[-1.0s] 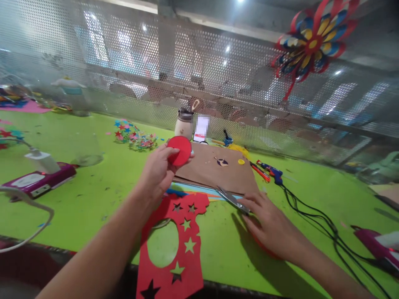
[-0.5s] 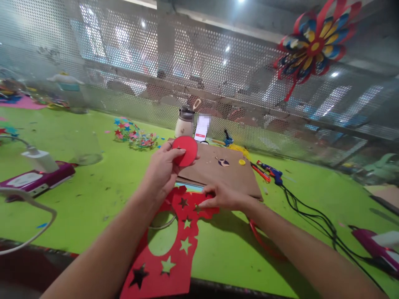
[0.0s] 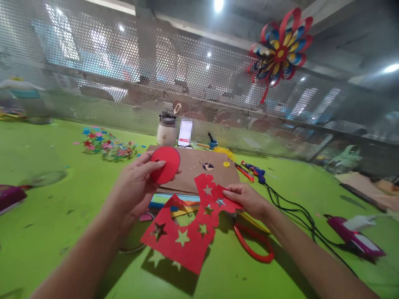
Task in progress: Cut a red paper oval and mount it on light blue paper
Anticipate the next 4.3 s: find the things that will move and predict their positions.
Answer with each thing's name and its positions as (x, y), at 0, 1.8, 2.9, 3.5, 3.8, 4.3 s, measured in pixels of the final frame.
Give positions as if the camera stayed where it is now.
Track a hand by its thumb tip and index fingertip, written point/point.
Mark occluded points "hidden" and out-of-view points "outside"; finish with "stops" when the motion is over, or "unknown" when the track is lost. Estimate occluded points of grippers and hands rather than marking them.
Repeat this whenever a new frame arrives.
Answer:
red paper oval with star hole: (165, 164) (194, 194) (209, 198) (208, 202) (211, 210) (206, 214)
red paper sheet with star cutouts: (190, 223) (108, 145) stops
left hand: (169, 164)/(166, 156) (199, 198)/(197, 183) (204, 200)/(201, 202) (202, 187)/(201, 196) (208, 207)/(206, 207) (209, 203)/(206, 205)

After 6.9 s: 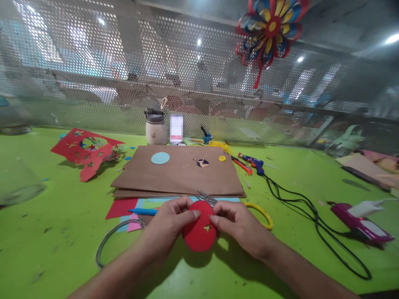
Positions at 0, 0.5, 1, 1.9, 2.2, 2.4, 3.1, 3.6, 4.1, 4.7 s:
red paper oval with star hole: (199, 227) (202, 227) (205, 220) (202, 219) (202, 221) (205, 226) (203, 223) (207, 232) (202, 236) (200, 235)
left hand: (205, 211)/(197, 214) (206, 213)/(199, 217) (200, 208)/(198, 213) (196, 207)/(197, 210) (198, 214)/(194, 218) (200, 219)/(199, 221) (198, 214)/(196, 217) (172, 180)/(172, 183) (190, 198)/(188, 201) (197, 270)/(202, 216)
right hand: (207, 219)/(212, 225) (212, 205)/(216, 227) (219, 194)/(219, 217) (208, 213)/(209, 210) (212, 204)/(209, 207) (208, 210)/(211, 217) (214, 205)/(214, 215) (206, 225)/(211, 229) (204, 228)/(200, 221) (203, 229)/(201, 220)

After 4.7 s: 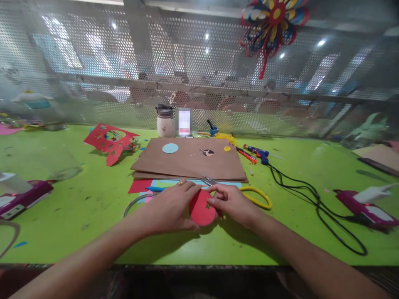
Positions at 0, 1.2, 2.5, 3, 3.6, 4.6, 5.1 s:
scissors with red and yellow handles: (232, 191) (233, 194) (249, 173) (244, 169) (233, 162) stops
blue pen: (156, 189) (166, 190) (159, 189) stops
left hand: (199, 231)/(205, 192) (169, 199)/(175, 192) (198, 226)/(206, 191) (194, 224)/(206, 196) (181, 184)/(185, 182) (159, 157)/(160, 154) (164, 161)/(166, 158)
right hand: (205, 200)/(204, 196) (248, 209)/(237, 193) (256, 185)/(258, 176) (248, 181)/(249, 176) (228, 183)/(228, 186) (222, 186)/(225, 190) (225, 186)/(226, 186)

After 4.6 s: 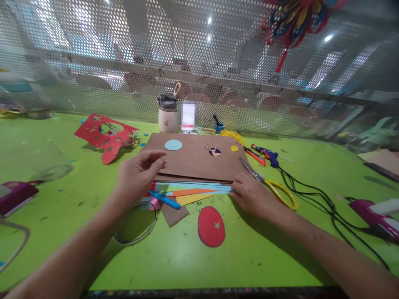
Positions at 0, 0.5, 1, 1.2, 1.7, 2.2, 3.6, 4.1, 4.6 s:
left hand: (167, 159)/(167, 155) (172, 164)/(173, 159) (182, 177)/(182, 177) (181, 176)/(181, 176) (176, 169)/(174, 168) (197, 197)/(200, 197) (146, 166)/(143, 170) (180, 179)/(189, 178) (184, 176)/(187, 178)
right hand: (232, 191)/(236, 196) (236, 190)/(237, 191) (245, 183)/(246, 185) (246, 191)/(250, 190) (245, 194)/(244, 200) (220, 256)/(210, 209) (240, 187)/(240, 188) (230, 182)/(232, 189) (221, 184)/(221, 190)

